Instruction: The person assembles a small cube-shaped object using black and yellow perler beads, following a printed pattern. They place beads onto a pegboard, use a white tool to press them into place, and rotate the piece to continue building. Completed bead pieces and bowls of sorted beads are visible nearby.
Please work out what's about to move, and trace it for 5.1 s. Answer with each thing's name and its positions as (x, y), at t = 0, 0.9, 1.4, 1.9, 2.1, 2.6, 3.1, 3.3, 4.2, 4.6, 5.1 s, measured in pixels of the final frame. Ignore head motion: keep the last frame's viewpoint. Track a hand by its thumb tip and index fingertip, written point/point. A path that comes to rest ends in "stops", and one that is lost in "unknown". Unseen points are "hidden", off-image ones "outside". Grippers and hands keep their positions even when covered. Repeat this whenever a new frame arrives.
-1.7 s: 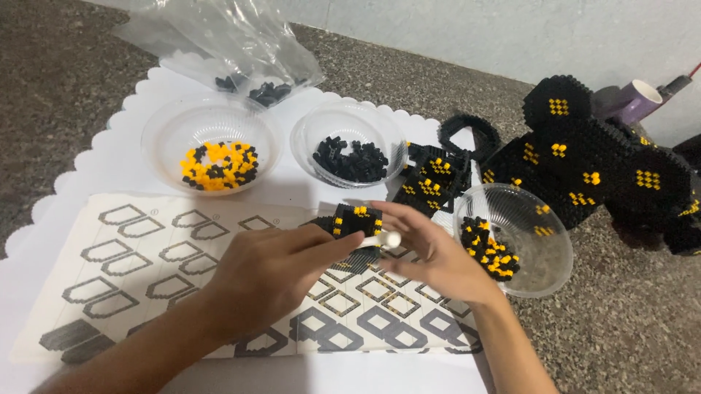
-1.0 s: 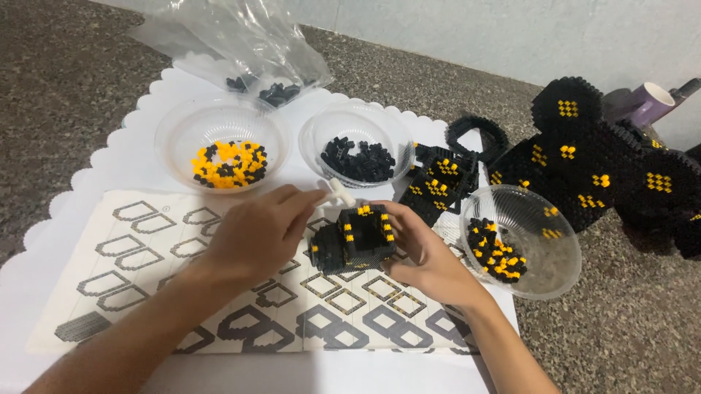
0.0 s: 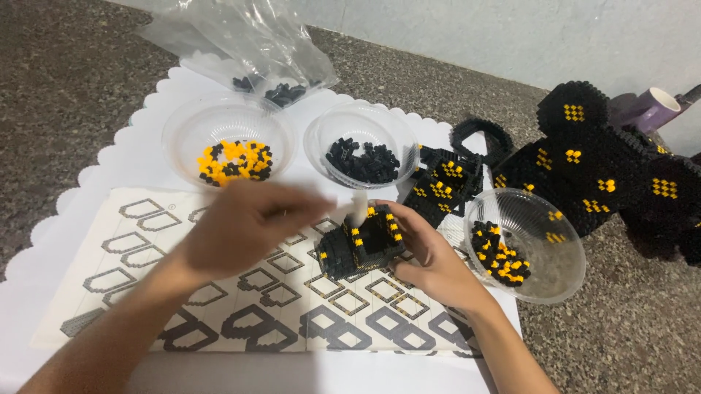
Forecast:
small black and yellow block assembly: (361, 244) (364, 241) (370, 232) (367, 231) (367, 228) (367, 225) (372, 230) (375, 226) (372, 222) (374, 224) (376, 226)
left hand: (317, 208)/(333, 206) (334, 225)/(345, 217) (354, 287)/(345, 212) (345, 278)/(345, 210) (335, 271)/(340, 211) (342, 270)/(351, 214) (352, 277)/(353, 228) (348, 266)/(351, 223) (340, 256)/(348, 208) (339, 259)/(352, 214) (342, 260)/(354, 217)
right hand: (397, 270)/(379, 201) (373, 267)/(383, 196) (396, 233)/(386, 199) (384, 253)/(396, 188) (380, 257)/(392, 187) (388, 257)/(392, 191) (413, 253)/(394, 196) (415, 255)/(396, 195) (409, 242)/(404, 190) (417, 244)/(406, 190) (410, 249)/(405, 184)

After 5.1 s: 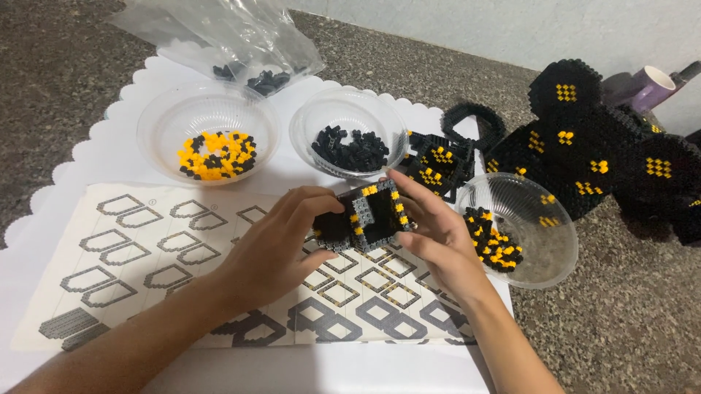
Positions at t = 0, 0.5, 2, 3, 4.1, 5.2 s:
small black and yellow block assembly: (364, 217) (364, 215) (363, 207) (344, 236) (347, 236) (351, 236)
left hand: (330, 253)/(340, 208) (328, 250)/(339, 204) (328, 239)/(341, 180) (261, 148)/(263, 134) (342, 163)/(346, 166) (318, 221)/(334, 213)
right hand: (399, 239)/(393, 173) (379, 252)/(385, 176) (380, 250)/(393, 172) (352, 275)/(360, 207) (356, 272)/(365, 210) (348, 264)/(365, 204)

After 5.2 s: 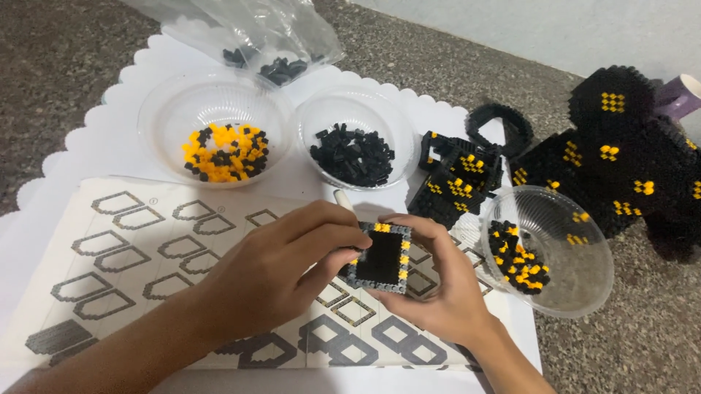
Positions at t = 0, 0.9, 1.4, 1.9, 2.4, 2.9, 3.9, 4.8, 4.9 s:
small white plastic hammer: (342, 201) (342, 201) (342, 201) (342, 201) (342, 201) (342, 201) (334, 204) (393, 254) (401, 258)
left hand: (346, 249)/(365, 239) (367, 286)/(372, 277) (365, 285)/(364, 286) (364, 288)/(369, 286) (357, 287)/(370, 285) (358, 295)/(378, 283) (313, 233)/(323, 204) (342, 258)/(382, 240) (347, 261)/(381, 248)
right hand: (370, 290)/(392, 221) (372, 288)/(395, 217) (376, 288)/(397, 217) (379, 288)/(396, 217) (379, 287)/(396, 217) (378, 286)/(398, 215) (384, 287)/(398, 227) (390, 278)/(399, 211) (389, 279)/(399, 214)

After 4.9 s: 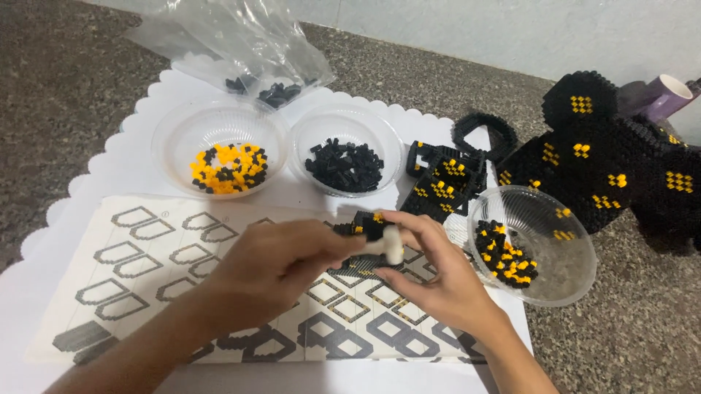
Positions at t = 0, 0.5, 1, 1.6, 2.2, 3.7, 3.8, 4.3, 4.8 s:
small black and yellow block assembly: (365, 245) (365, 245) (362, 245) (363, 243) (366, 243) (366, 246) (366, 246) (382, 230) (374, 240)
small white plastic hammer: (379, 246) (361, 248) (364, 239) (360, 232) (373, 246) (375, 225) (354, 198) hidden hidden
left hand: (336, 255)/(365, 241) (319, 254)/(350, 244) (326, 249)/(347, 232) (314, 244)/(339, 227) (333, 255)/(359, 238) (337, 242)/(361, 225) (324, 218)/(339, 197) (341, 253)/(358, 202) (357, 267)/(362, 201)
right hand: (378, 273)/(384, 214) (380, 272)/(380, 215) (376, 271)/(376, 215) (427, 220)/(416, 203) (428, 223)/(414, 207) (407, 252)/(404, 201) (390, 287)/(392, 203) (385, 278)/(417, 200) (383, 282)/(403, 215)

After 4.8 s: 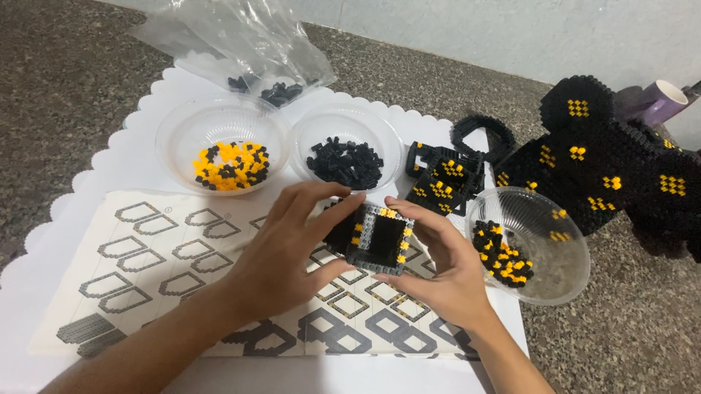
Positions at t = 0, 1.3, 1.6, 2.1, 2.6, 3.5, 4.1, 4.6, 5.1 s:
small black and yellow block assembly: (370, 235) (350, 235) (345, 226) (342, 223) (345, 226) (343, 223) (341, 224) (345, 240) (348, 243)
left hand: (354, 263)/(359, 197) (331, 262)/(346, 206) (330, 256)/(340, 197) (332, 254)/(335, 191) (333, 254)/(341, 190) (324, 247)/(327, 186) (309, 203)/(321, 184) (309, 200)/(318, 183) (301, 205)/(326, 173)
right hand: (379, 277)/(399, 211) (424, 221)/(403, 215) (417, 226)/(395, 214) (418, 226)/(395, 212) (415, 231)/(395, 216) (418, 224)/(400, 211) (372, 269)/(361, 230) (374, 271)/(370, 262) (372, 276)/(370, 265)

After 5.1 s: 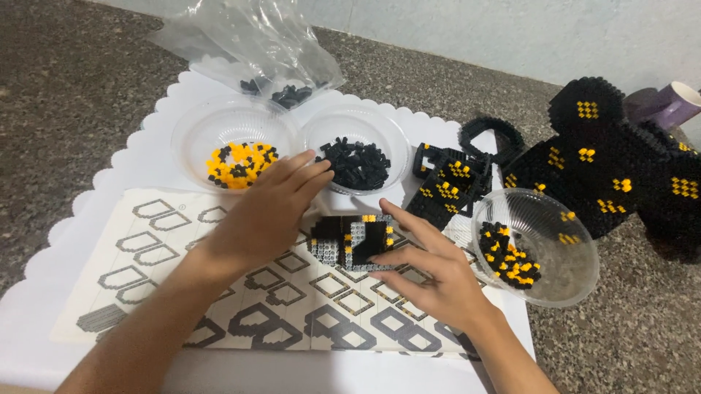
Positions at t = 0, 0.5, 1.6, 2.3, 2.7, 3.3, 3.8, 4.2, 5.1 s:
small black and yellow block assembly: (353, 242) (357, 252) (373, 245) (370, 233) (378, 236) stops
left hand: (307, 204)/(332, 174) (342, 144)/(366, 137) (355, 207)/(364, 199) (361, 249)/(375, 240) (365, 254)/(360, 248) (365, 252)/(361, 251) (362, 253)/(358, 251) (360, 255)/(354, 254) (353, 255)/(350, 264)
right hand: (376, 275)/(374, 264) (370, 285)/(383, 223) (373, 287)/(397, 204) (375, 262)/(393, 206) (375, 268)/(394, 220) (374, 269)/(390, 227) (374, 270)/(389, 229) (372, 268)/(386, 230) (371, 271)/(383, 237)

